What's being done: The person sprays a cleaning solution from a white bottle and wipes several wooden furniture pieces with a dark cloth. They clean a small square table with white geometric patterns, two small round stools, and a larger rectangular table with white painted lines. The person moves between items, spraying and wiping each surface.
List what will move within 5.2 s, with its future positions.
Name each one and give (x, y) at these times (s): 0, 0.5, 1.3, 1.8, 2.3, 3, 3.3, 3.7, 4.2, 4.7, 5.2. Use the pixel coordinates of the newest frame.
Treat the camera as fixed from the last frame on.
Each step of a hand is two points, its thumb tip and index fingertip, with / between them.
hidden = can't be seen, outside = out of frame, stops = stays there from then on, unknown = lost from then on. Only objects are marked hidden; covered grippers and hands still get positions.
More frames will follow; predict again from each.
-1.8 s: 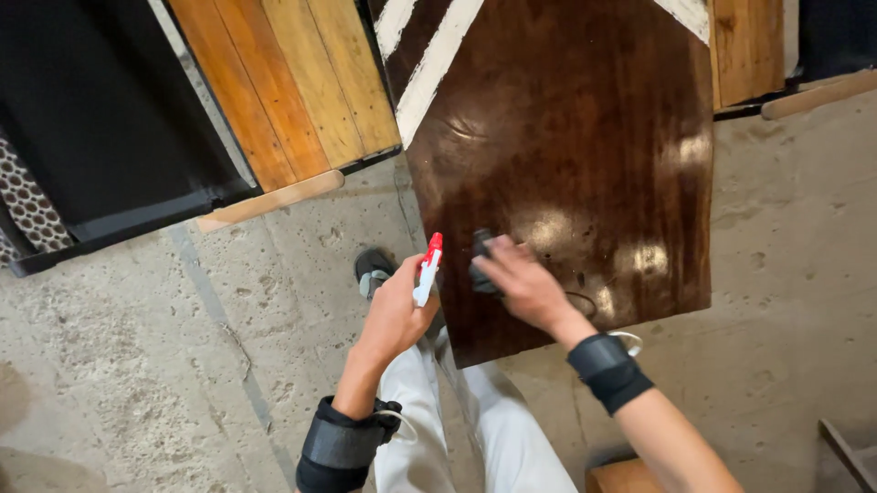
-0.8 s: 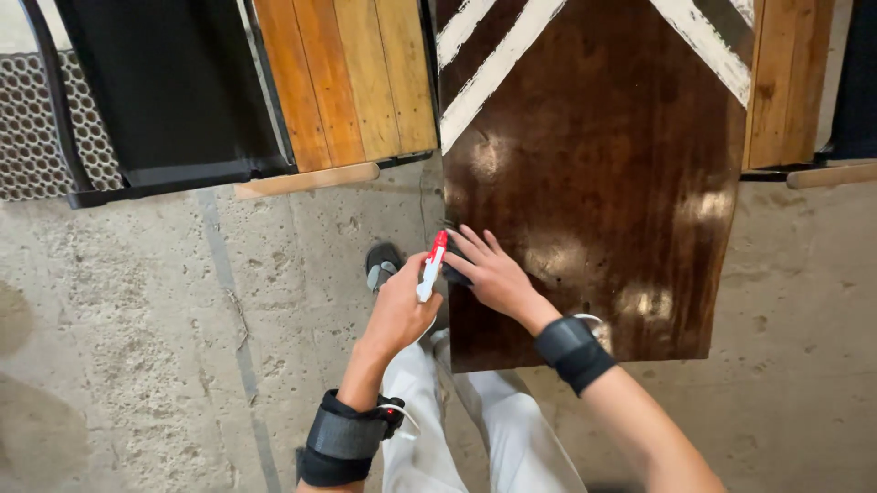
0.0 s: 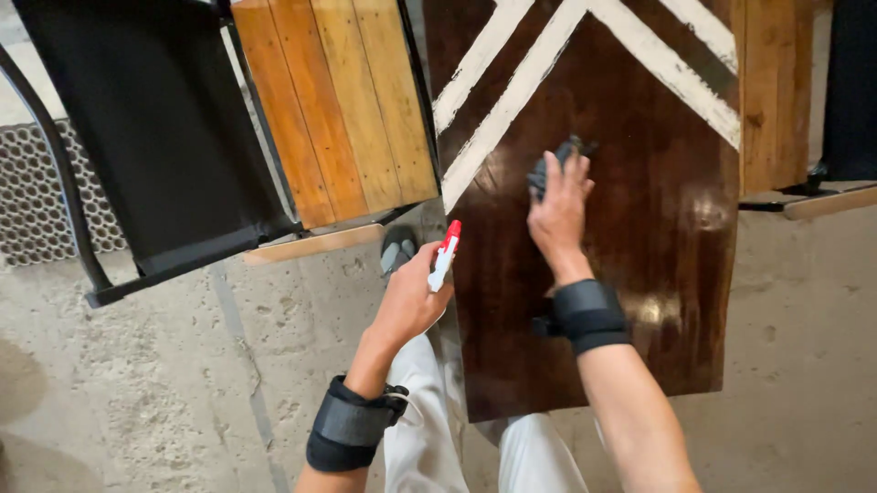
white spray bottle with red nozzle: (444, 259) (436, 265) (424, 207) (421, 205) (445, 174) (571, 197) (602, 201) (576, 195) (591, 189) (604, 192) (580, 195)
dark gray cloth: (551, 167) (485, 292) (535, 139) (480, 232) (542, 152) (619, 236) (707, 227) (640, 118) (638, 202) (591, 146) (682, 141)
left hand: (446, 280)/(445, 250) (434, 287)/(436, 248) (418, 228)/(423, 192) (417, 224)/(421, 188) (437, 189)/(447, 157) (563, 212)/(569, 183) (594, 221)/(602, 185) (570, 210)/(579, 179) (583, 212)/(593, 176) (602, 211)/(611, 177) (580, 216)/(586, 182)
right hand: (534, 188)/(552, 153) (508, 317)/(477, 290) (516, 161)/(535, 125) (497, 264)/(472, 227) (520, 174)/(547, 136) (626, 266)/(626, 224) (687, 244)/(723, 209) (615, 139)/(652, 102) (643, 232)/(647, 193) (577, 175)/(593, 137) (674, 168)/(695, 129)

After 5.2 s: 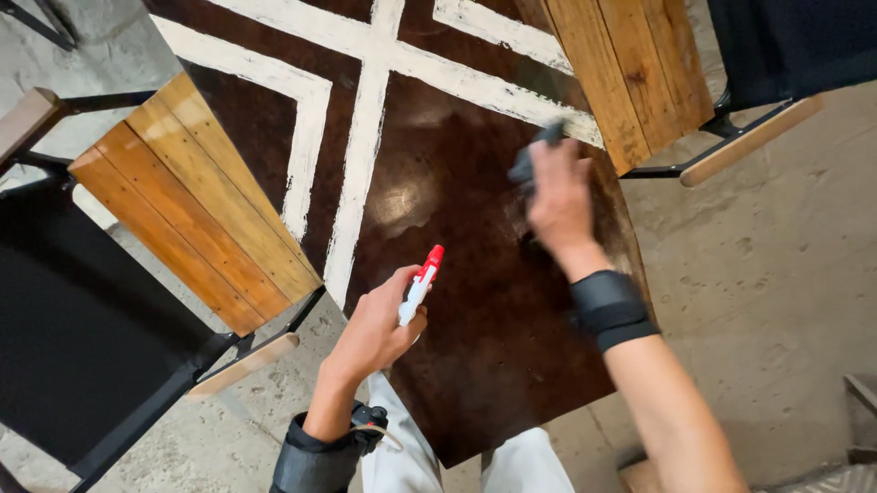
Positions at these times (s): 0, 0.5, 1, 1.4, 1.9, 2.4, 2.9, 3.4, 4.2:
white spray bottle with red nozzle: (419, 288) (372, 292) (392, 294) (493, 277) (558, 278) (504, 225) (437, 223) (384, 234) (312, 267)
dark gray cloth: (534, 155) (458, 169) (462, 271) (594, 157) (609, 279) (602, 258) (540, 88) (470, 228) (337, 155)
left hand: (423, 312)/(423, 269) (374, 315)/(373, 273) (392, 316)/(392, 273) (490, 298)/(493, 253) (552, 304)/(559, 260) (510, 238)/(510, 209) (447, 237)/(445, 200) (397, 254)/(391, 212) (319, 289)/(316, 245)
right hand: (537, 182)/(542, 142) (452, 200)/(459, 156) (487, 290)/(462, 266) (579, 182)/(602, 142) (590, 303)/(615, 268) (581, 282)/(605, 246) (517, 119)/(544, 70) (497, 253)/(468, 220) (350, 188)/(330, 148)

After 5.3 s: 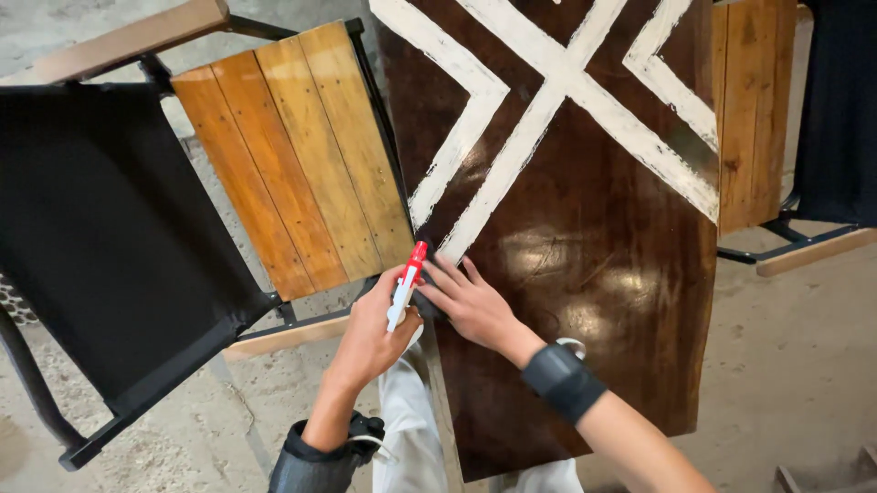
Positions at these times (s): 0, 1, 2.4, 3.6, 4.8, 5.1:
white spray bottle with red nozzle: (404, 292) (410, 286) (444, 358) outside outside outside
dark gray cloth: (430, 285) (484, 252) (440, 342) (611, 435) (521, 443) (476, 436)
left hand: (413, 313)/(410, 270) (417, 307)/(418, 264) (440, 383)/(455, 339) outside/(571, 492) outside outside
right hand: (446, 301)/(420, 275) (509, 266)/(481, 244) (443, 367)/(435, 335) (596, 456)/(611, 431) (501, 459)/(527, 438) (454, 468)/(467, 444)

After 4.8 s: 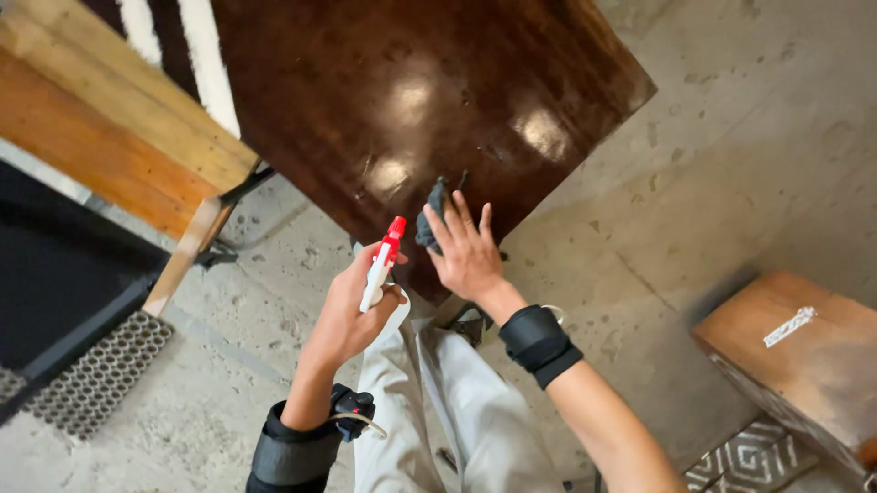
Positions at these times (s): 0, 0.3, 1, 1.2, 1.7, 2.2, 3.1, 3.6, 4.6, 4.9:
white spray bottle with red nozzle: (381, 271) (369, 306) (365, 245) (358, 212) (323, 191) (300, 240) (218, 100) (136, 20) (184, 123) (149, 14)
dark gray cloth: (433, 218) (392, 244) (415, 184) (459, 108) outside (350, 165) (397, 7) outside (256, 104) outside
left hand: (395, 294)/(397, 256) (385, 322)/(384, 284) (383, 266)/(379, 222) (372, 232)/(373, 190) (334, 210)/(340, 171) (318, 263)/(318, 227) (233, 122)/(239, 79) (148, 40)/outside (201, 136)/(202, 97) (158, 31)/outside
right hand: (427, 249)/(429, 205) (395, 290)/(384, 255) (436, 207)/(412, 177) (473, 135)/(454, 94) (537, 30)/outside (358, 205)/(344, 157) (404, 47)/outside outside (280, 149)/(252, 111) outside

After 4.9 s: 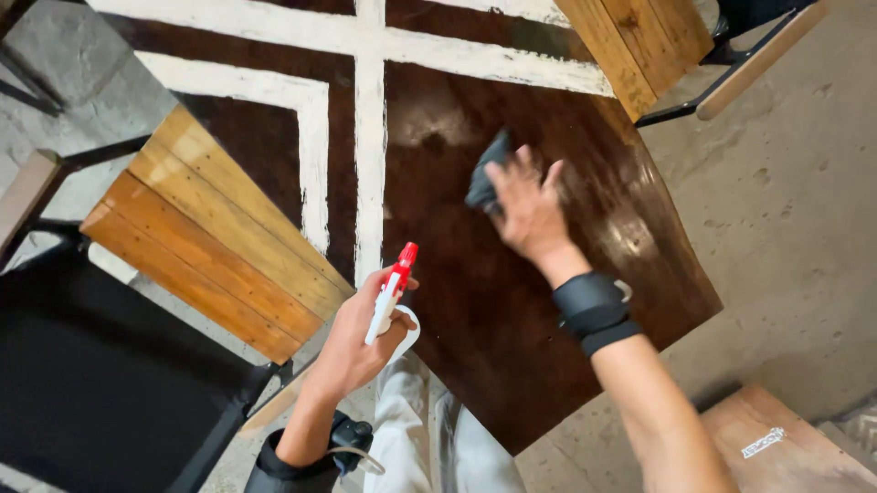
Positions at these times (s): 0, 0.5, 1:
white spray bottle with red nozzle: (389, 301) (335, 235) (311, 306)
dark gray cloth: (486, 175) (580, 62) (394, 207)
left hand: (399, 321)/(408, 280) (341, 256)/(355, 212) (325, 331)/(335, 281)
right hand: (487, 206)/(493, 163) (562, 92)/(591, 44) (405, 246)/(391, 198)

